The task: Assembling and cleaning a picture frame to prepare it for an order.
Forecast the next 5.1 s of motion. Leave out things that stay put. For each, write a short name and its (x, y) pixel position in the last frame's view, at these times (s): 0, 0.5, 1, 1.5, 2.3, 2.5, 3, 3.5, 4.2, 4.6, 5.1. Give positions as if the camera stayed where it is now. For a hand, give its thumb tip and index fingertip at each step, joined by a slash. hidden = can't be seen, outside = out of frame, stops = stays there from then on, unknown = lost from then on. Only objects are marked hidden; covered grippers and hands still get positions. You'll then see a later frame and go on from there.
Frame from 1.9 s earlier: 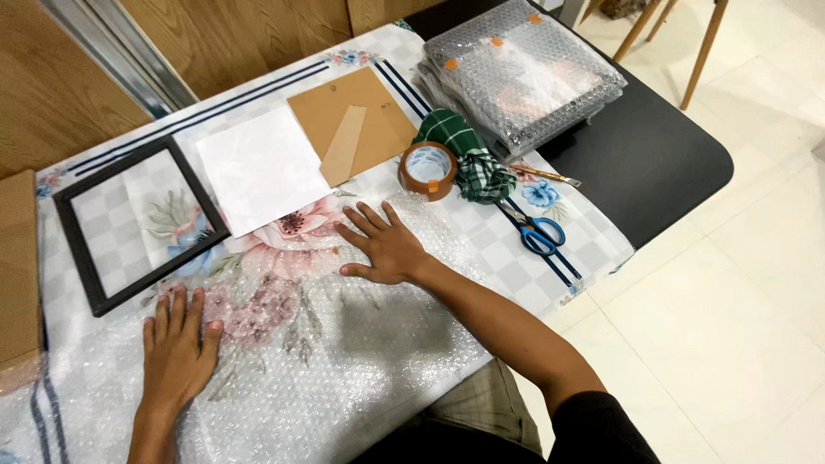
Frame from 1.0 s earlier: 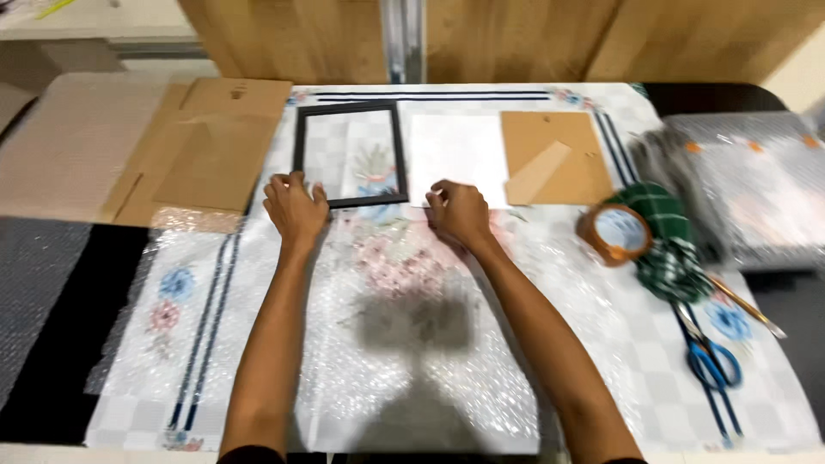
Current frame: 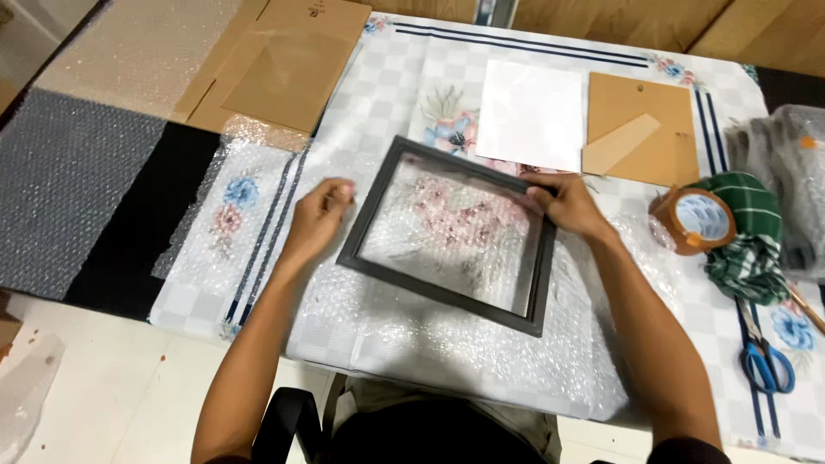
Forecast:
black picture frame: (451, 235) (446, 260) stops
green plaid cloth: (745, 238) (745, 238) (754, 233) (748, 214) (389, 188) (380, 160) (358, 246) (425, 324) (511, 197) (423, 196) (409, 171)
left hand: (347, 190)/(354, 189) (380, 226)/(375, 208) (554, 270)/(555, 250) (585, 313)/(587, 289) (379, 227)/(371, 199) (365, 210)/(359, 185) (284, 187)/(299, 177) (395, 236)/(382, 202) (386, 227)/(387, 201) (383, 229)/(382, 202) (384, 229)/(374, 213)
right hand: (530, 193)/(520, 177) (511, 213)/(505, 198) (706, 255)/(711, 242) (788, 252)/(801, 243) (408, 209)/(390, 183) (401, 169)/(394, 146) (367, 273)/(360, 234) (448, 338)/(425, 314) (525, 214)/(524, 174) (438, 201)/(425, 168) (433, 178)/(419, 159)

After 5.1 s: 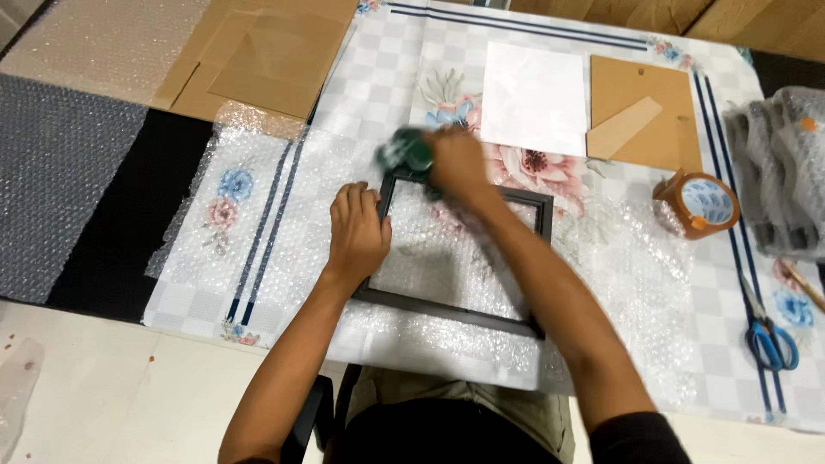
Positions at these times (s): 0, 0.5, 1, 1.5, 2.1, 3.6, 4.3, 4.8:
green plaid cloth: (410, 157) (536, 169) (558, 168) (541, 198) (558, 170) (541, 196) (432, 181) (655, 218)
left hand: (389, 219)/(378, 202) (446, 199)/(442, 196) (506, 178)/(484, 188) (488, 186)/(481, 163) (445, 178)/(472, 131) (397, 182)/(401, 170) (391, 176)/(399, 167) (392, 173)/(395, 155)
right hand: (437, 164)/(423, 144) (535, 176)/(547, 154) (542, 172)/(559, 153) (533, 214)/(532, 183) (564, 194)/(577, 166) (549, 213)/(554, 187) (433, 197)/(428, 167) (651, 241)/(678, 194)

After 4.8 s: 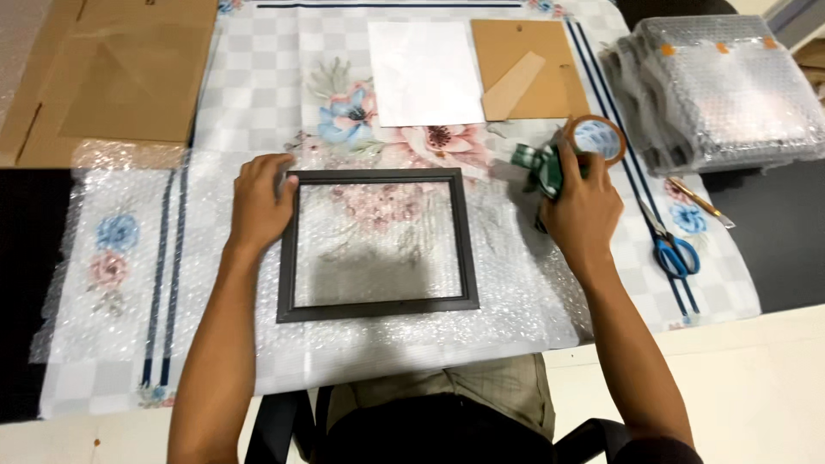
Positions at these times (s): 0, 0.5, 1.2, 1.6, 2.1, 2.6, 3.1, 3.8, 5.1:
black picture frame: (378, 242) (376, 245) (382, 252) (391, 255) stops
green plaid cloth: (544, 170) (621, 211) (593, 221) (593, 221) (593, 221) (593, 221) (593, 221) (645, 196) (451, 28)
clear glass pane: (129, 90) (129, 90) (129, 90) (129, 90) (129, 90) (145, 86) (338, 83) (540, 156) (463, 87)
left hand: (294, 181)/(292, 161) (305, 192)/(305, 176) (275, 181)/(276, 170) (249, 185)/(236, 171) (225, 193)/(219, 176) (208, 179)/(199, 167) (338, 163)/(316, 129) (511, 209)/(505, 173) (429, 205)/(418, 166)
right hand: (553, 191)/(563, 142) (610, 226)/(626, 193) (362, 198)/(349, 180) (282, 169)/(278, 166) (199, 134)/(205, 133) (200, 104)/(198, 106) (384, 160)/(380, 153) (640, 257)/(682, 202) (458, 50)/(438, 24)

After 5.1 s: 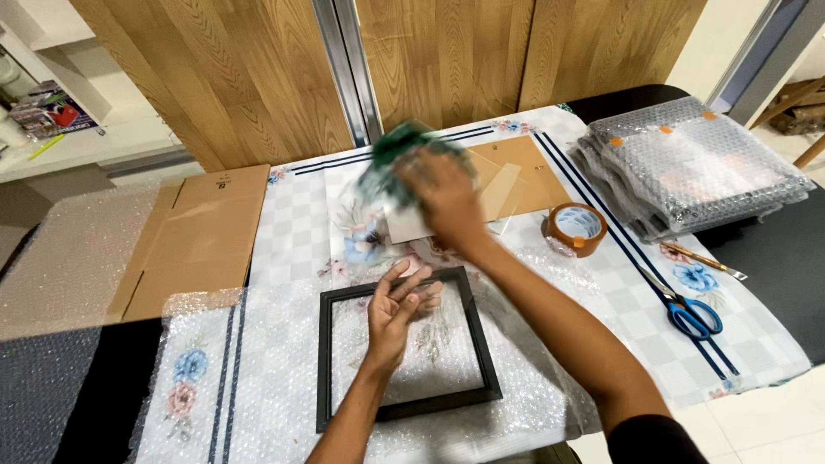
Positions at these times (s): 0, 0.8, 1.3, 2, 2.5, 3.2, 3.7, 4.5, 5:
green plaid cloth: (406, 165) (459, 205) (458, 207) (377, 262) (427, 242) (528, 251) (544, 240) stops
clear glass pane: (425, 200) (420, 195) (397, 220) (400, 229) (418, 239) (397, 283) (388, 322) (381, 325) (375, 331)
left hand: (418, 293)/(407, 263) (397, 281)/(374, 252) (372, 280)/(388, 258) (376, 296)/(383, 276) (340, 296)/(378, 261) (336, 277)/(394, 269) (278, 298)/(301, 289) (314, 321)/(314, 311) (318, 319)/(308, 293)
right hand: (410, 179)/(393, 166) (454, 192)/(461, 195) (446, 185)/(458, 190) (395, 299)/(358, 259) (441, 249)/(424, 228) (537, 248)/(529, 207) (439, 285)/(437, 277) (438, 307)/(433, 301) (415, 304)/(414, 295)

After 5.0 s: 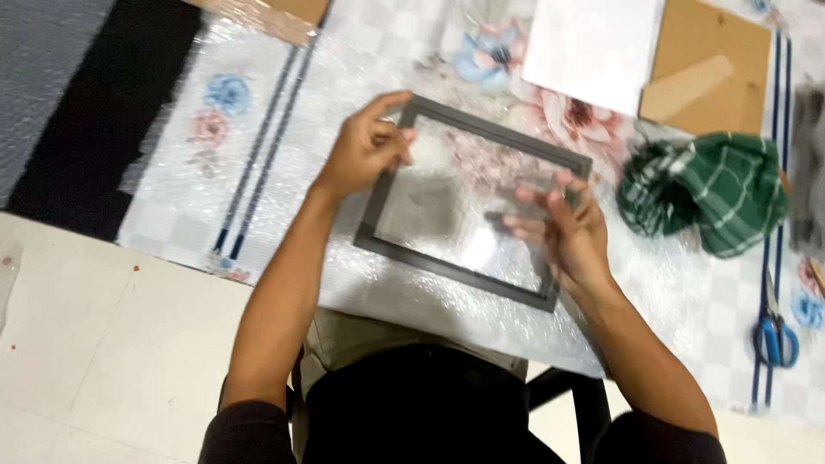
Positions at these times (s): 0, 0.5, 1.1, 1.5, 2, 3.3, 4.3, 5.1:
green plaid cloth: (703, 191) (703, 191) (703, 191) (703, 191) (703, 191) (496, 194) (450, 194) (570, 203)
left hand: (416, 139)/(415, 97) (417, 133)/(409, 93) (416, 149)/(411, 115) (419, 155)/(405, 125) (435, 168)/(420, 137) (391, 198)/(390, 157) (387, 200)/(390, 156) (472, 178)/(485, 151)
right hand: (553, 194)/(546, 177) (571, 188)/(576, 186) (570, 205)/(573, 197) (564, 206)/(576, 195) (567, 211)/(578, 185) (465, 209)/(475, 166) (460, 204)/(454, 181) (628, 197)/(676, 171)

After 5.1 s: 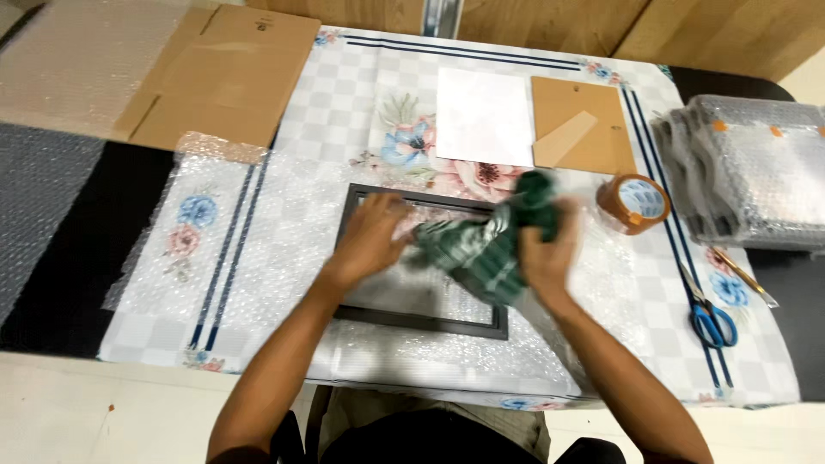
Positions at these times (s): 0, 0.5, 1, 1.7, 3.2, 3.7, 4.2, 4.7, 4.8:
green plaid cloth: (492, 242) (385, 236) (591, 242) (610, 251) (610, 251) (610, 251) (569, 244) (441, 242) (427, 237)
white paper sheet: (483, 116) (483, 116) (483, 116) (483, 116) (432, 255) (415, 263) stops
left hand: (406, 238)/(412, 215) (363, 201)/(376, 193) (363, 198)/(370, 185) (417, 192)/(421, 178) (383, 231)/(378, 184) (365, 230)/(363, 188) (363, 233)/(363, 205) stops
right hand: (530, 227)/(554, 199) (409, 257)/(403, 235) (597, 261)/(604, 241) (555, 204)/(563, 206) (503, 262)/(523, 187) (489, 263)/(482, 226) (591, 248)/(583, 196) (468, 264)/(465, 231) (450, 257)/(446, 221)

